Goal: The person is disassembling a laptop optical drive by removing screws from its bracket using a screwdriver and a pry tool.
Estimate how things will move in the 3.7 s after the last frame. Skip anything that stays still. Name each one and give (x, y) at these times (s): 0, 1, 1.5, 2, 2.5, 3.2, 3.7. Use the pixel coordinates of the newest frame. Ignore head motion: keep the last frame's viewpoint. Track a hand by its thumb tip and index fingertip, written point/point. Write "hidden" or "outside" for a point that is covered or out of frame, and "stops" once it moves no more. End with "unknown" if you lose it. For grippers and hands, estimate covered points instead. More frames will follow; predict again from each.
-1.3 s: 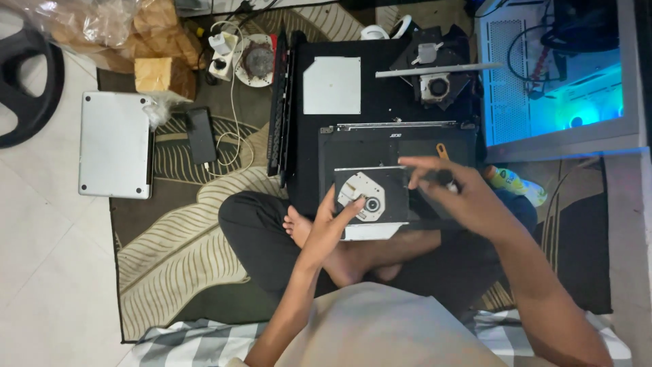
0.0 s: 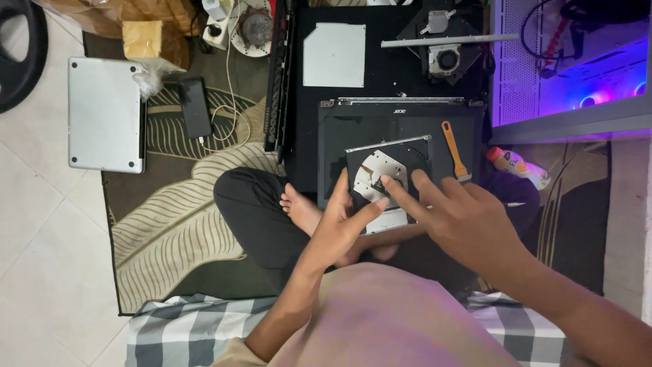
black and white screwdriver: hidden (511, 198) (465, 204) (449, 218) (442, 217) (444, 215) (471, 221)
right hand: (423, 199)/(388, 186) (469, 194)/(478, 185) (459, 208)/(470, 190) (425, 217)/(447, 200) (419, 217)/(445, 202) (419, 216)/(447, 202) (448, 223)/(475, 202)

